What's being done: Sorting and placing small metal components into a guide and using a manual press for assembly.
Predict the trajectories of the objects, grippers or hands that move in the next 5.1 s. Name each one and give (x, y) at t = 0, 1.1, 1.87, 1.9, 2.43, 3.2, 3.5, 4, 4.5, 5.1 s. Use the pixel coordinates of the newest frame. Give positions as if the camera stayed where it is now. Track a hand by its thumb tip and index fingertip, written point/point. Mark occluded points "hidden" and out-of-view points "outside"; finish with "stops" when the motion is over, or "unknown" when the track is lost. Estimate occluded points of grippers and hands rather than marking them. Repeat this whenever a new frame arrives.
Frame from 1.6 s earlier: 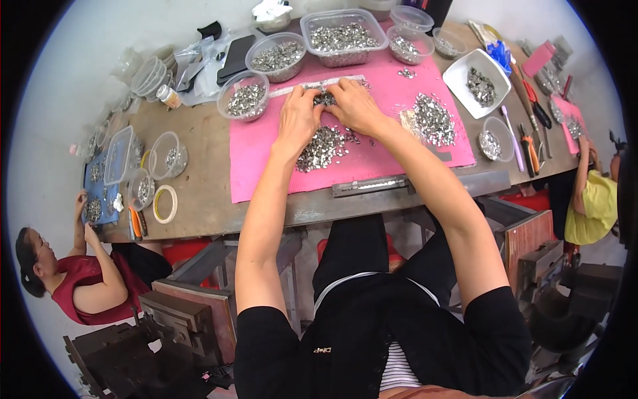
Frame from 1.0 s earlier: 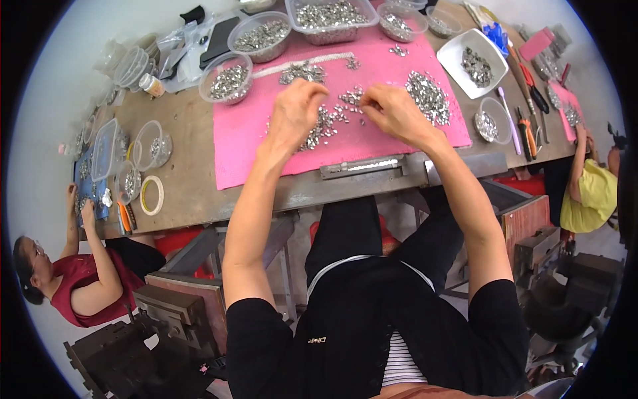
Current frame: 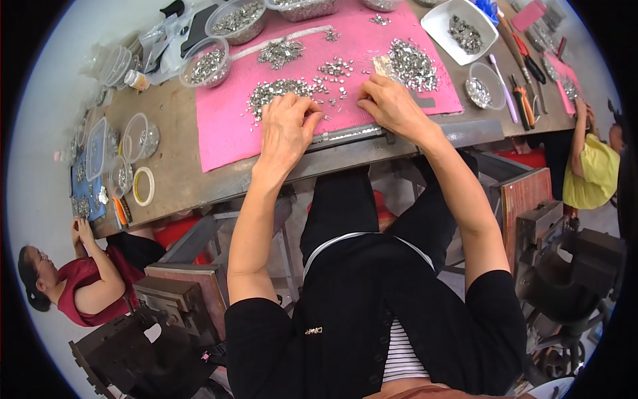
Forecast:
left hand: (318, 117)/(317, 109) (322, 132)/(320, 128) (329, 137)/(326, 133) (329, 137)/(327, 133) (332, 144)/(329, 130) (322, 102)/(322, 96) (322, 99)/(320, 96) (326, 98)/(324, 94) (322, 95)/(321, 91) (340, 131)/(339, 128)
right hand: (361, 101)/(365, 95) (342, 135)/(345, 129) (346, 136)/(351, 129) (347, 135)/(351, 129) (344, 134)/(347, 129) (331, 114)/(328, 107) (349, 126)/(350, 120) (350, 136)/(352, 131) (340, 100)/(342, 92) (353, 98)/(356, 93)

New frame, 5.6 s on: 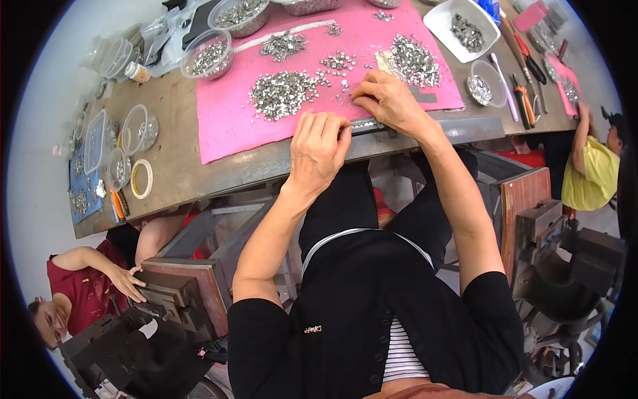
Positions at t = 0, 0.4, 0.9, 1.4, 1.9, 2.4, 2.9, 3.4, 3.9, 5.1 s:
long steel guide jig: (357, 127) (357, 127) (357, 127) (357, 127) (357, 127) (357, 127) (355, 129) (445, 151) (561, 249) (562, 245)
left hand: (346, 129)/(342, 124) (338, 105)/(334, 101) (331, 96)/(329, 92) (336, 102)/(333, 99) (345, 122)/(344, 117) (350, 129)/(348, 123) (347, 139)/(348, 116) (343, 131)/(345, 114) (540, 201)/(548, 198) (522, 251)/(546, 223)
right hand: (356, 99)/(355, 95) (356, 99)/(355, 92) (360, 126)/(363, 119) (362, 120)/(363, 114) (358, 100)/(361, 97) (364, 122)/(366, 117) (370, 135)/(362, 119) (416, 161)/(425, 133) (523, 257)/(535, 260) (555, 380)/(551, 381)

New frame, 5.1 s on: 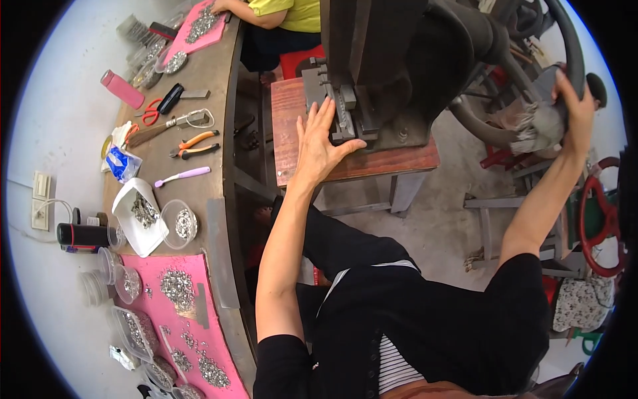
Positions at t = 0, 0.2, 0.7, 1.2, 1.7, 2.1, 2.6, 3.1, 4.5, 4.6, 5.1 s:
long steel guide jig: (341, 112) (345, 106) (345, 110) (353, 105) (332, 111) (354, 133) (227, 323) (215, 356) stops
large dark press handwheel: (510, 58) (509, 54) (507, 54) (528, 74) (521, 54) (526, 72) hidden hidden hidden hidden hidden
left hand: (363, 146)/(331, 100) (368, 139)/(335, 93) (366, 135)/(333, 90) (363, 134)/(338, 92) (305, 92)/(309, 83) (316, 151)/(310, 134) (252, 305)/(236, 305) (233, 338)/(223, 335) (233, 340)/(215, 346) (223, 333)/(207, 334) (198, 288)/(192, 289)
right hand: (559, 68)/(556, 71) (559, 26)/(552, 30) (553, 72)/(556, 75) (555, 99)/(566, 96) unknown

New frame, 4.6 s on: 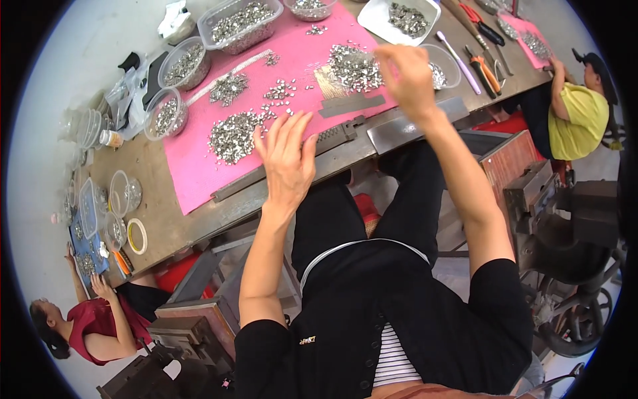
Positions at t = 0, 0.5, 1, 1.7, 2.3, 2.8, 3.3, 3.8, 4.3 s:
left hand: (314, 136)/(308, 116) (350, 93)/(346, 86) (321, 111)/(319, 108) (325, 139)/(322, 132) (327, 139)/(323, 135) (300, 142)/(295, 139) (302, 142)/(298, 140) (311, 143)/(309, 138) (323, 139)/(320, 134)
right hand: (377, 63)/(378, 53) (366, 93)/(371, 90) (369, 93)/(370, 90) (339, 135)/(338, 129) (372, 94)/(369, 89) (370, 91)/(371, 88) (330, 140)/(328, 132) (429, 57)/(426, 52) (424, 67)/(426, 66)

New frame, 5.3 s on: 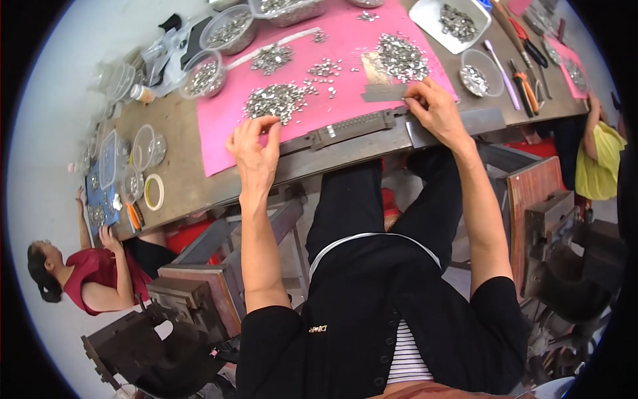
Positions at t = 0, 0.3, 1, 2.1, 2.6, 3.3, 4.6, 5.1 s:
long steel guide jig: (351, 129) (351, 129) (351, 129) (353, 127) (350, 126) (333, 133) stops
left hand: (278, 126)/(274, 121) (295, 124)/(295, 119) (285, 126)/(283, 123) (328, 130)/(326, 124) (325, 125)/(302, 99) (301, 117)/(297, 113) (303, 117)/(302, 112) (337, 132)/(334, 126)
right hand: (408, 99)/(411, 95) (406, 99)/(401, 94) (405, 100)/(403, 96) (382, 117)/(384, 115) (378, 115)/(382, 108) (327, 106)/(326, 102) (322, 114)/(324, 106) (351, 124)/(358, 116)

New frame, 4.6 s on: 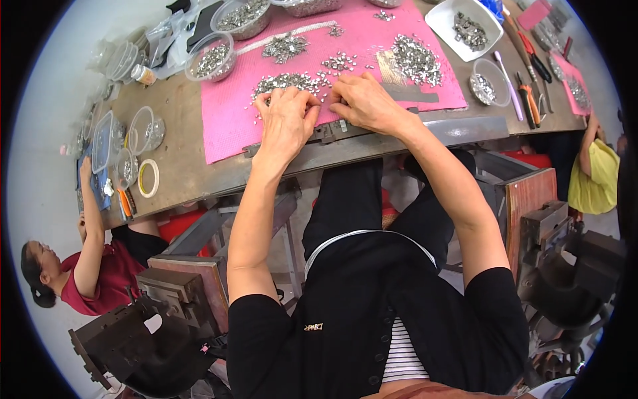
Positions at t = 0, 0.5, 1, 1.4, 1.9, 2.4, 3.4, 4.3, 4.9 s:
left hand: (315, 108)/(314, 104) (349, 126)/(347, 120) (303, 111)/(303, 106) (313, 103)/(308, 101) (310, 102)/(308, 100) (309, 105)/(308, 102) (310, 106)/(308, 102) (353, 120)/(354, 115) (311, 99)/(306, 96)
right hand: (334, 107)/(336, 100) (364, 120)/(371, 112) (360, 126)/(364, 120) (325, 99)/(329, 96) (366, 110)/(369, 106) (367, 119)/(367, 114) (329, 93)/(332, 90) (382, 98)/(376, 96) (379, 112)/(382, 106)

